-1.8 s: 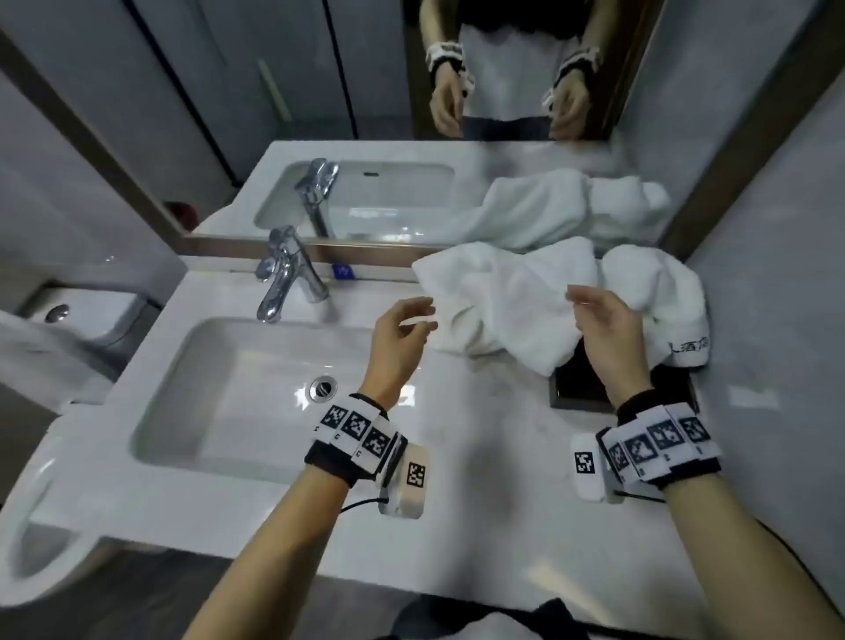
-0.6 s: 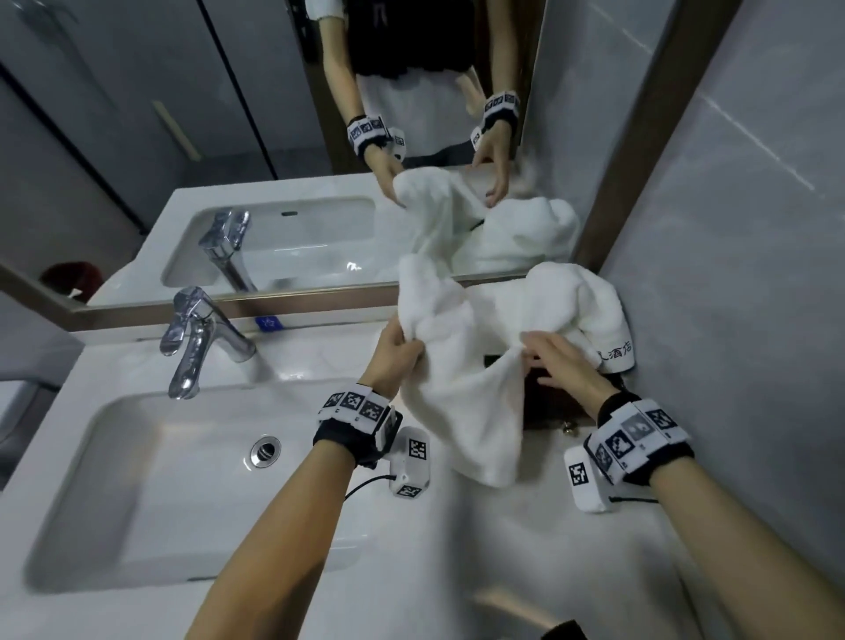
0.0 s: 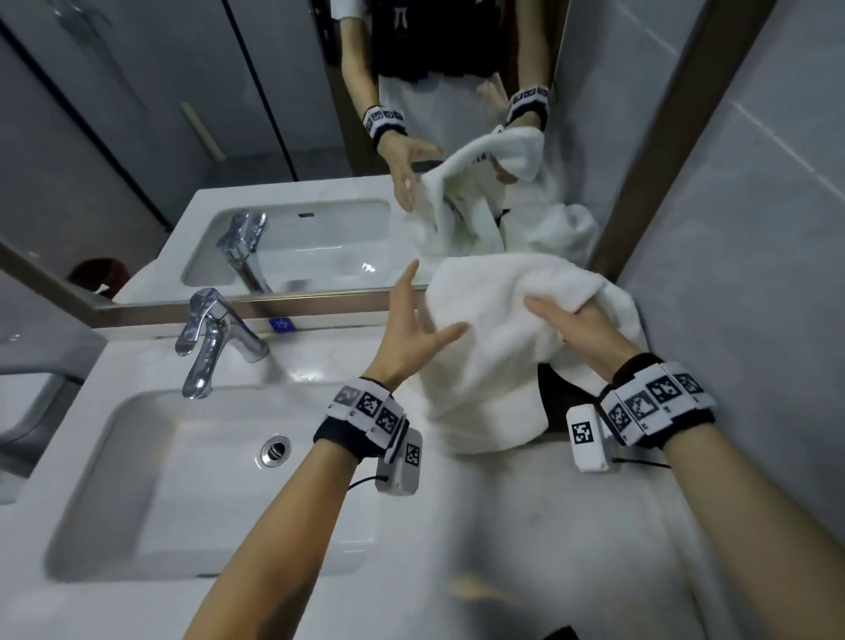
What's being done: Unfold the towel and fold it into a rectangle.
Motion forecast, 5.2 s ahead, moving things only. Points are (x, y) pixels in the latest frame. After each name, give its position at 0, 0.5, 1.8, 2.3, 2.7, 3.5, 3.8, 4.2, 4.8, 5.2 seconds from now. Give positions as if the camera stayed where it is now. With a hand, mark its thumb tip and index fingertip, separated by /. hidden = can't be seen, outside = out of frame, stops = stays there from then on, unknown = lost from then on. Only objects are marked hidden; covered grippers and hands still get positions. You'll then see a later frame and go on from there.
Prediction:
white hand towel with red logo: (494, 340) (482, 337) (517, 445) (543, 414) (512, 419) (506, 446) (505, 444) (502, 426) (449, 410) (450, 396)
left hand: (464, 323)/(421, 266) (458, 260)/(467, 275) (510, 398)/(489, 311) (430, 408)/(429, 414) (386, 344)/(385, 347) (429, 340)/(425, 338) (434, 333)/(426, 339) (335, 305)/(347, 297) (403, 268)/(418, 252) (408, 281)/(417, 270)
right hand: (525, 297)/(532, 283) (501, 353)/(499, 334) (523, 313)/(508, 304) (673, 245)/(655, 237) (591, 300)/(586, 299) (450, 366)/(443, 339) (442, 375)/(431, 348) (529, 400)/(549, 389) (482, 420)/(474, 417) (502, 298)/(489, 290)

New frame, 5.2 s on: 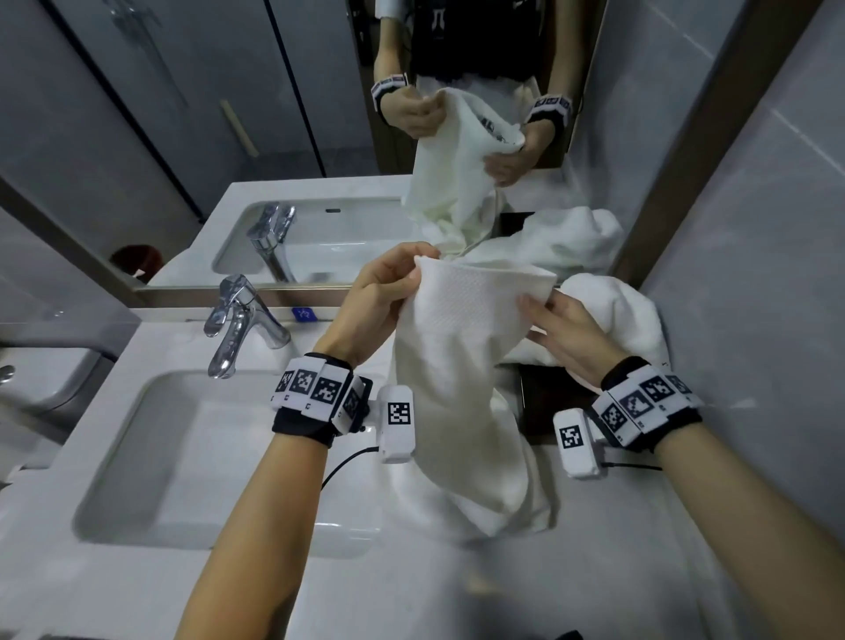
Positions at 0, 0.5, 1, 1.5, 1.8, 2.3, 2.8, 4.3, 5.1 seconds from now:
white hand towel with red logo: (462, 389) (481, 389) (489, 408) (485, 396) (503, 358) (499, 391) (493, 405) (479, 383) (489, 372)
left hand: (428, 274)/(437, 263) (425, 300)/(423, 283) (459, 336)/(451, 347) (446, 324)/(445, 338) (440, 275)/(446, 291) (449, 336)/(448, 313) (451, 378)/(433, 386) (419, 316)/(432, 299) (449, 343)/(444, 342)
right hand: (520, 296)/(508, 288) (551, 295)/(559, 319) (540, 333)/(544, 342) (556, 338)/(547, 336) (581, 271)/(577, 290) (542, 319)/(548, 307) (532, 375)/(539, 379) (529, 305)/(527, 321) (547, 391)/(531, 378)

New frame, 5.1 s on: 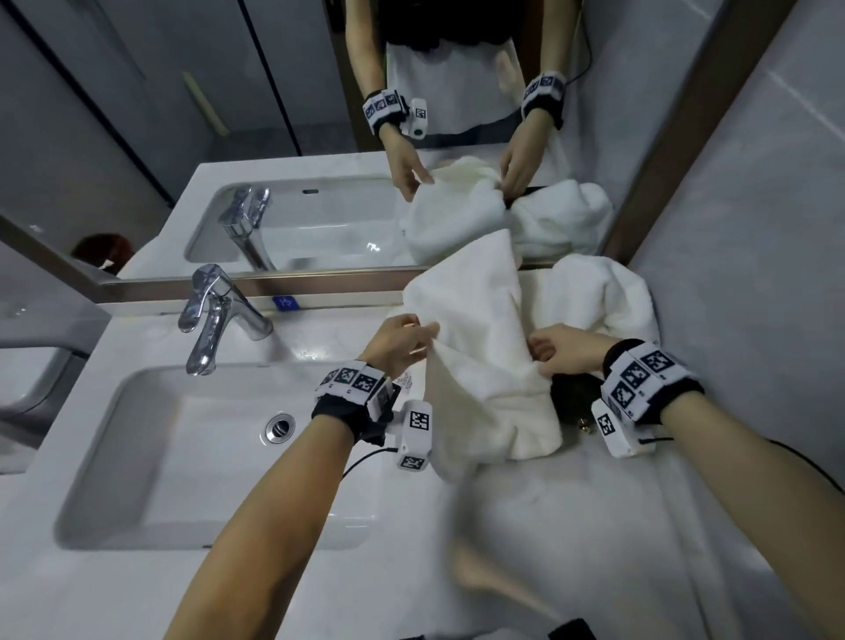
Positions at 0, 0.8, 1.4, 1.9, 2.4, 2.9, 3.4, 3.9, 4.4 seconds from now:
white hand towel with red logo: (481, 356) (448, 325) (444, 347) (463, 332) (461, 363) (458, 373) (453, 380) (462, 335) (452, 408)
left hand: (438, 328)/(434, 327) (398, 239)/(392, 233) (385, 264)/(405, 246) (399, 255)/(407, 213) (399, 297)/(406, 279) (410, 332)/(411, 338) (410, 357)/(421, 366) (378, 287)/(391, 255) (379, 333)/(391, 323)
right hand: (539, 373)/(523, 361) (497, 394)/(502, 399) (518, 274)/(503, 275) (543, 266)/(529, 241) (528, 284)/(522, 288) (498, 321)/(501, 318) (498, 360)/(503, 379) (539, 276)/(526, 274) (499, 327)/(497, 311)

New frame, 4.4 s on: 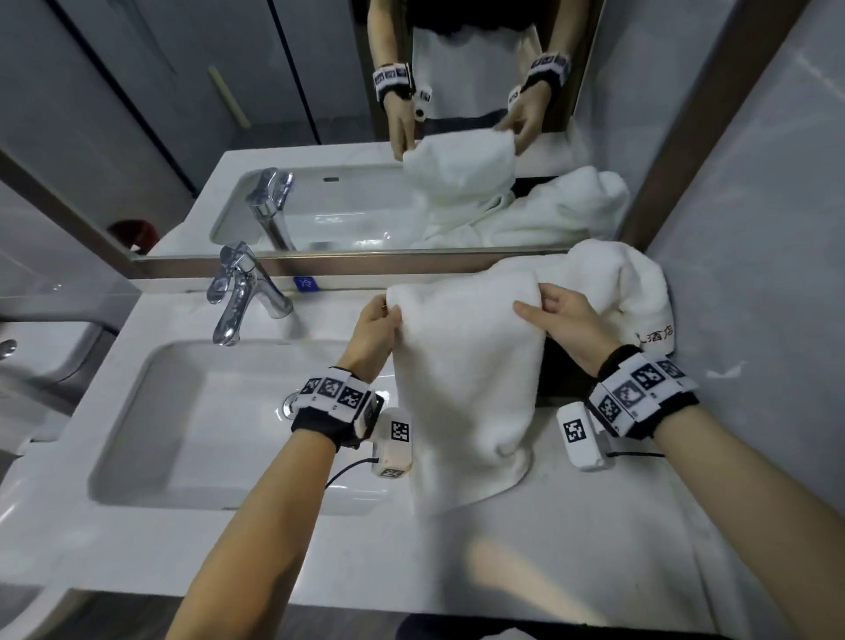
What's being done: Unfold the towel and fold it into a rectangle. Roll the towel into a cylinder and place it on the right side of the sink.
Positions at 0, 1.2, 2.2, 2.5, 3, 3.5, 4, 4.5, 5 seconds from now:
white hand towel with red logo: (465, 383) (469, 380) (470, 406) (470, 404) (471, 403) (470, 402) (469, 393) stops
left hand: (397, 309)/(408, 300) (421, 372)/(423, 383) (424, 438)/(405, 431) (422, 448)/(405, 442) (413, 477)/(404, 464) (457, 533)/(455, 503) (443, 507)/(450, 497) (425, 478)/(421, 480) (423, 501)/(416, 494)
right hand: (514, 304)/(512, 290) (512, 372)/(502, 364) (516, 459)/(514, 445) (531, 487)/(522, 468) (524, 491)/(532, 483) (530, 508)/(541, 491) (534, 555)/(524, 513) (527, 490)/(529, 489) (528, 487)/(536, 487)

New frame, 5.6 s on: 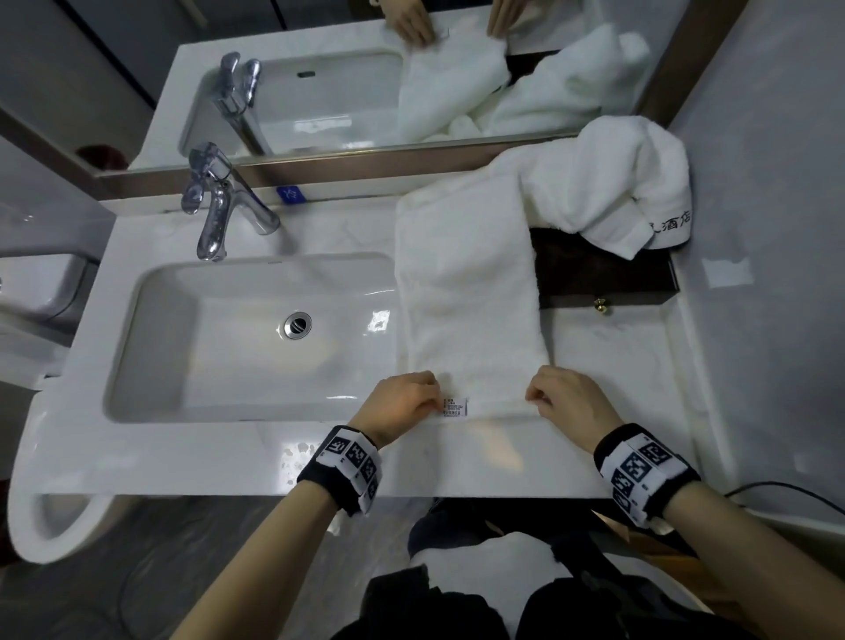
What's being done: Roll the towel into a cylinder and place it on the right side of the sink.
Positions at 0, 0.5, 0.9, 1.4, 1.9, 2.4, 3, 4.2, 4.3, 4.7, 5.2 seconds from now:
white hand towel with red logo: (470, 297) (470, 296) (467, 295) (467, 303) (465, 300) (464, 299) (463, 291) (466, 299) (466, 305) (466, 309) (464, 319)
left hand: (431, 404)/(436, 409) (428, 402)/(429, 393) (426, 380)/(419, 375) (424, 412)/(424, 394) (416, 368)/(401, 363) (409, 394)/(420, 368) (415, 340)/(398, 335) (434, 350)/(427, 341) (434, 355)/(425, 340) (428, 343)/(392, 332) (428, 359)/(391, 368)
right hand: (539, 399)/(531, 398) (539, 395)/(539, 395) (534, 374)/(538, 368) (534, 397)/(528, 381) (520, 359)/(539, 357) (525, 389)/(516, 363) (515, 330)/(532, 323) (517, 338)/(515, 326) (515, 340)/(514, 332) (508, 344)/(529, 332) (512, 377)/(520, 331)

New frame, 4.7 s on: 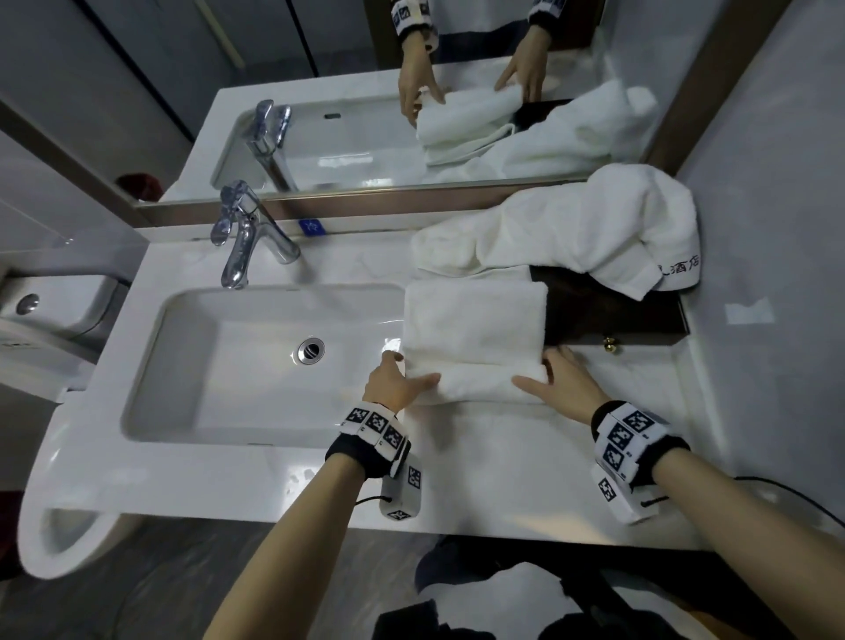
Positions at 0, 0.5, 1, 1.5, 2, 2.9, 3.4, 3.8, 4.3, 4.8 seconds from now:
white hand towel with red logo: (475, 343) (473, 353) (474, 352) (476, 370) (476, 341) (464, 277) (459, 297) (466, 346) (467, 356) (471, 342)
left hand: (437, 375)/(402, 363) (437, 391)/(400, 399) (439, 392)/(426, 378) (446, 409)/(436, 392) (450, 369)/(442, 351) (440, 288)/(432, 275) (432, 318)/(420, 316) (435, 396)/(420, 396) (437, 397)/(399, 391) (452, 407)/(441, 381)
right hand: (516, 380)/(538, 368) (519, 413)/(528, 367) (524, 407)/(522, 387) (528, 403)/(529, 393) (508, 394)/(513, 339) (496, 299)/(496, 267) (500, 345)/(503, 312) (507, 423)/(510, 392) (506, 440)/(503, 391) (515, 405)/(512, 385)

